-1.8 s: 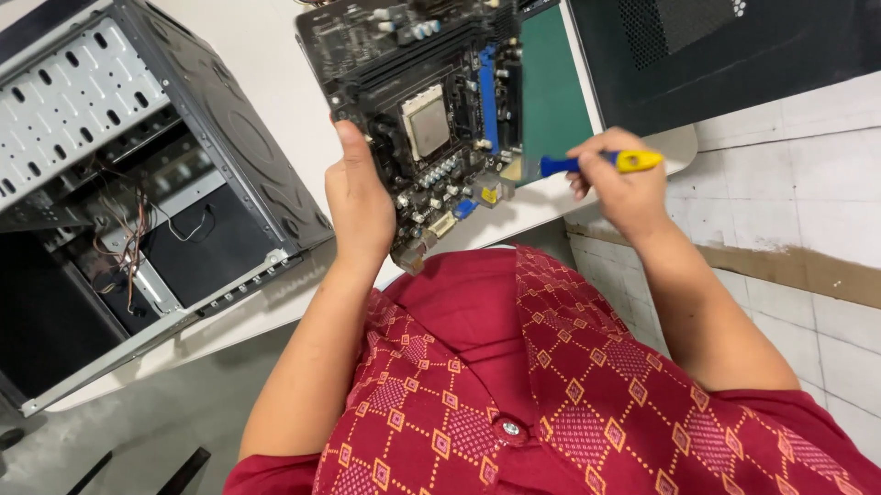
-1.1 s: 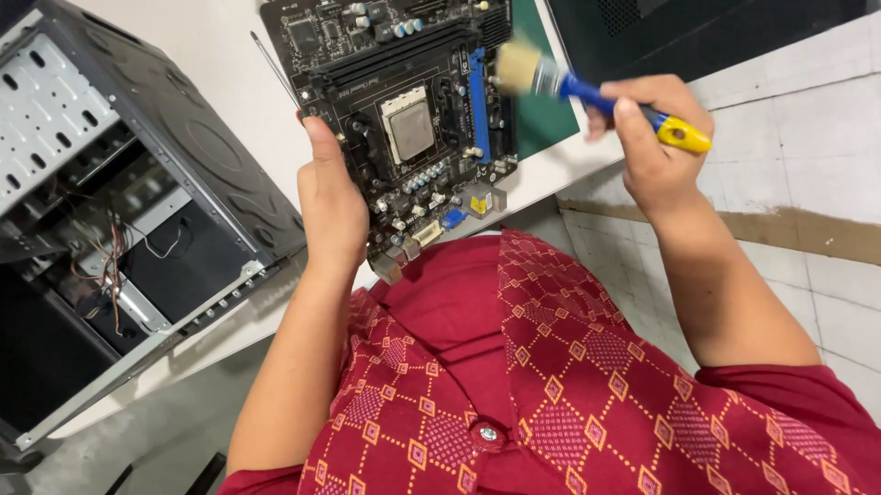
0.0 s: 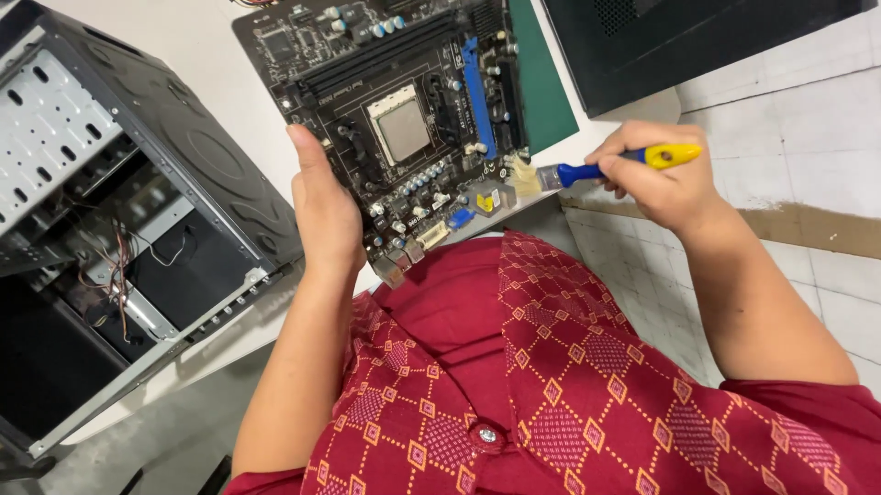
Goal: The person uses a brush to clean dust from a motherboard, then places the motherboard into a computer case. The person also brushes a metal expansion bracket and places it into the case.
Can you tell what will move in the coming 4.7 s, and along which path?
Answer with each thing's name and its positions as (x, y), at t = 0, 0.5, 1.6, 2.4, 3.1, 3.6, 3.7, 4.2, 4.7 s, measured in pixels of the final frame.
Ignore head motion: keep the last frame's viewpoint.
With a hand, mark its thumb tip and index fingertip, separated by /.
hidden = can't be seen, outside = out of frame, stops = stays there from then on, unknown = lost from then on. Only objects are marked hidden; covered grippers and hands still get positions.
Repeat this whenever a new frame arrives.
black motherboard: (390, 121) (394, 126) (399, 116) (395, 121) (434, 143) (443, 155) (439, 153) (441, 156) (446, 156)
blue and yellow paintbrush: (600, 169) (614, 153) (586, 174) (526, 184) (512, 152) (505, 157) (538, 121) (544, 121) (549, 128)
left hand: (293, 144)/(352, 186) (300, 131)/(321, 198) (295, 131)/(358, 179) (309, 141)/(364, 185) (372, 144)/(401, 200) (394, 149)/(383, 208) (389, 150)/(377, 208) (378, 152)/(379, 213) (379, 152)/(382, 214)
right hand: (601, 158)/(596, 165) (613, 143)/(602, 149) (580, 159)/(576, 167) (529, 191)/(520, 182) (531, 142)/(513, 138) (517, 175)/(506, 164) (547, 133)/(540, 128) (550, 134)/(549, 132) (548, 142)/(545, 134)

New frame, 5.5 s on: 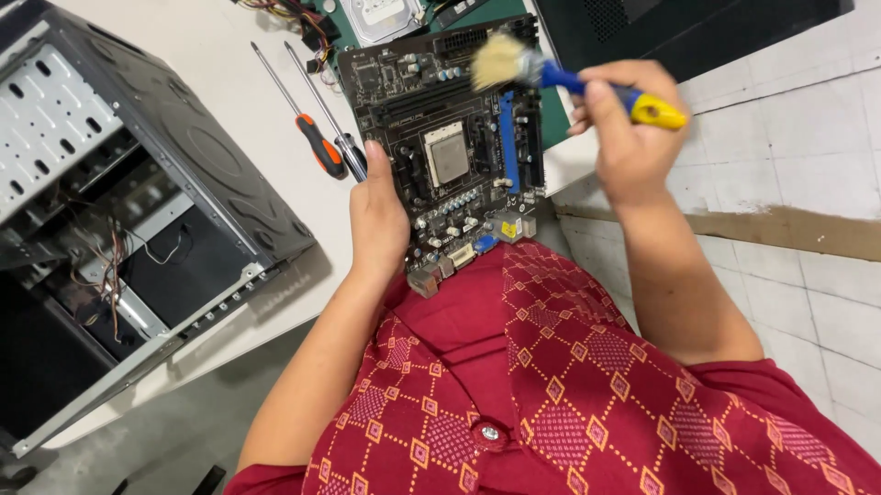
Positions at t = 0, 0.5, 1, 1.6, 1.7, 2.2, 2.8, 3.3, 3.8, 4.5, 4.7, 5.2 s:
black motherboard: (445, 148) (456, 151) (435, 130) (525, 88) (539, 133) (511, 202) (521, 149) (502, 153) (502, 162) (497, 184) (482, 183) (436, 167)
blue and yellow paintbrush: (578, 85) (587, 74) (628, 59) (501, 111) (496, 115) (515, 95) outside outside (598, 19) (527, 117) (599, 80) (601, 82)
left hand: (370, 145)/(375, 206) (386, 143)/(385, 204) (369, 140)/(372, 199) (447, 176)/(456, 149) (473, 214)/(462, 168) (499, 319)/(466, 203) (415, 186)/(408, 135) (376, 176)/(421, 172) (349, 157)/(401, 141) (362, 157)/(410, 161) (356, 160)/(401, 160) (328, 149)/(376, 151)
right hand: (595, 82)/(590, 76) (598, 60)/(593, 62) (654, 55)/(646, 54) (550, 80)/(509, 106) (560, 83)/(543, 96) (569, 99)/(554, 79) (655, 73)/(668, 25) (631, 95)/(653, 35) (619, 88)/(629, 40) (558, 131)/(529, 129) (641, 64)/(604, 68) (629, 70)/(597, 81)

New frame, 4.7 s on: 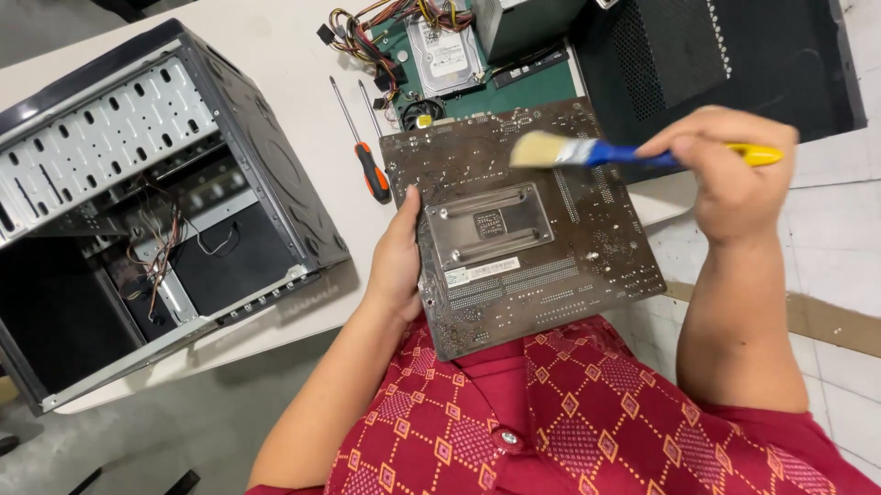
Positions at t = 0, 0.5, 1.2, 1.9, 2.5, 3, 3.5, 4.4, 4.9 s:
black motherboard: (520, 227) (481, 207) (453, 155) (560, 245) (523, 228) (521, 194) (528, 193) (527, 196) (524, 199)
blue and yellow paintbrush: (640, 154) (641, 156) (609, 145) (505, 168) (574, 71) (564, 54) (573, 52) (542, 57) (505, 68)
left hand: (413, 190)/(451, 196) (392, 177)/(428, 185) (444, 183)/(430, 166) (517, 265)/(542, 262) (479, 236)/(388, 178) (360, 193)/(443, 197) (418, 194)/(424, 194) (430, 181)/(435, 215) (426, 181)/(439, 218)
right hand: (679, 146)/(645, 145) (667, 150)/(637, 155) (635, 141)/(612, 143) (578, 148)/(550, 140) (617, 176)/(591, 165) (648, 197)/(621, 184) (659, 199)/(634, 182) (661, 189)/(644, 168) (684, 118)/(667, 93)

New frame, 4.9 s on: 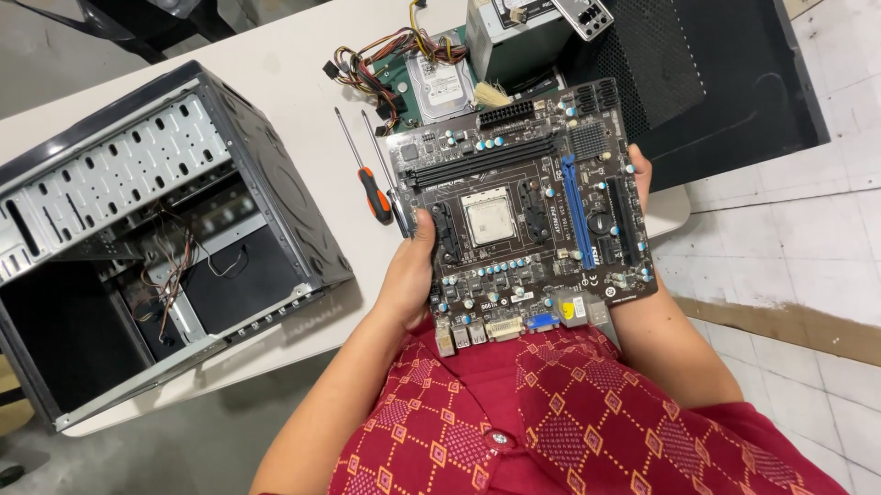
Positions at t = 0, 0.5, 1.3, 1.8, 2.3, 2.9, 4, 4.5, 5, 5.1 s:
black motherboard: (519, 216) (483, 188) (443, 173) (427, 162) (434, 157) (439, 166) (447, 166) (448, 167) (440, 164) (440, 162)
blue and yellow paintbrush: (498, 96) (648, 102) (533, 267) (562, 236) (607, 262) (609, 234) (650, 238) (650, 244) (571, 286) (611, 233)
left hand: (425, 200)/(439, 237) (387, 197)/(407, 238) (366, 209)/(414, 237) (348, 201)/(386, 242) (337, 189)/(362, 204) (341, 194)/(382, 200) (346, 194)/(389, 200) (347, 194)/(389, 200) (337, 201)/(380, 200) (335, 202)/(376, 200)
right hand: (666, 138)/(650, 116) (699, 164)/(649, 125) (559, 247)/(540, 287) (577, 218)/(563, 254) (616, 252)/(601, 264) (644, 262)/(616, 250) (706, 253)/(657, 240) (707, 255)/(662, 247) (608, 311)/(583, 312) (652, 244)/(619, 245)

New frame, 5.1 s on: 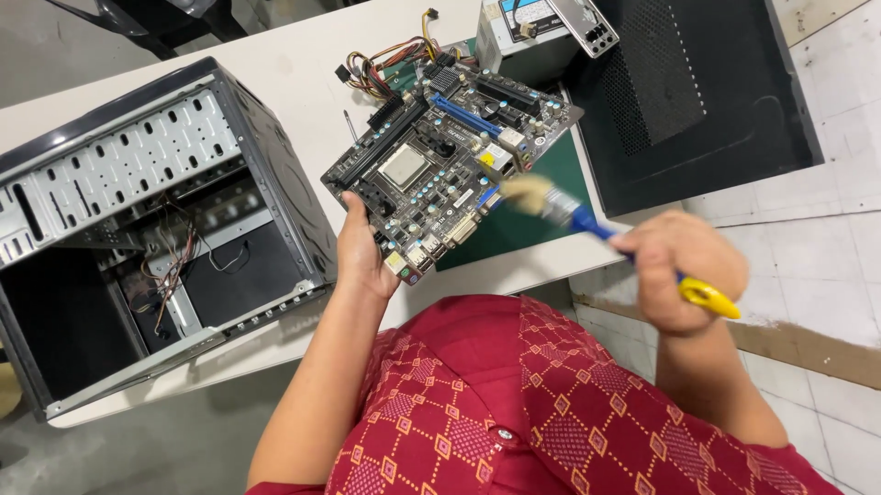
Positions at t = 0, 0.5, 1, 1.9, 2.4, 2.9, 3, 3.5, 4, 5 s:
blue and yellow paintbrush: (613, 241) (542, 305) (517, 310) (566, 260) (571, 233) (633, 179) (646, 167) (596, 247) (605, 223) (613, 229)
left hand: (341, 202)/(382, 203) (347, 212)/(385, 210) (345, 214)/(382, 211) (345, 194)/(388, 195) (346, 188)/(382, 194) (349, 185)/(386, 194) stops
right hand: (652, 253)/(620, 253) (543, 336)/(542, 319) (513, 334)/(509, 329) (571, 277)/(563, 275) (581, 252)/(574, 246) (630, 178)/(638, 176) (642, 171)/(647, 170) (584, 253)/(586, 262) (610, 237)/(598, 220) (626, 240)/(606, 235)

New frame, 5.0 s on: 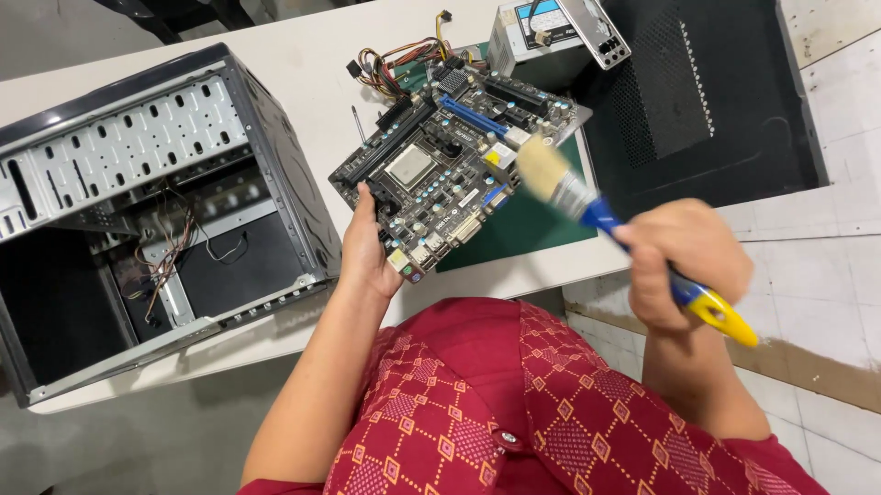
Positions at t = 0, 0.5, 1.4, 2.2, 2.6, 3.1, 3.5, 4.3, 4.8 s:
blue and yellow paintbrush: (626, 235) (568, 283) (551, 302) (637, 214) (662, 195) (526, 244) (532, 264) (534, 258) (546, 239)
left hand: (362, 182)/(397, 190) (358, 191)/(391, 189) (368, 185)/(401, 192) (362, 184)/(400, 191) (356, 195)/(393, 202) (380, 184)/(411, 227) (388, 184)/(413, 229) (393, 179)/(388, 240) (392, 181)/(400, 239)
right hand: (641, 246)/(619, 241) (555, 302)/(558, 301) (598, 331)/(616, 338) (636, 205)/(632, 212) (648, 178)/(652, 189) (508, 245)/(511, 242) (523, 280)/(503, 280) (521, 267)/(502, 271) (532, 244)/(521, 243)

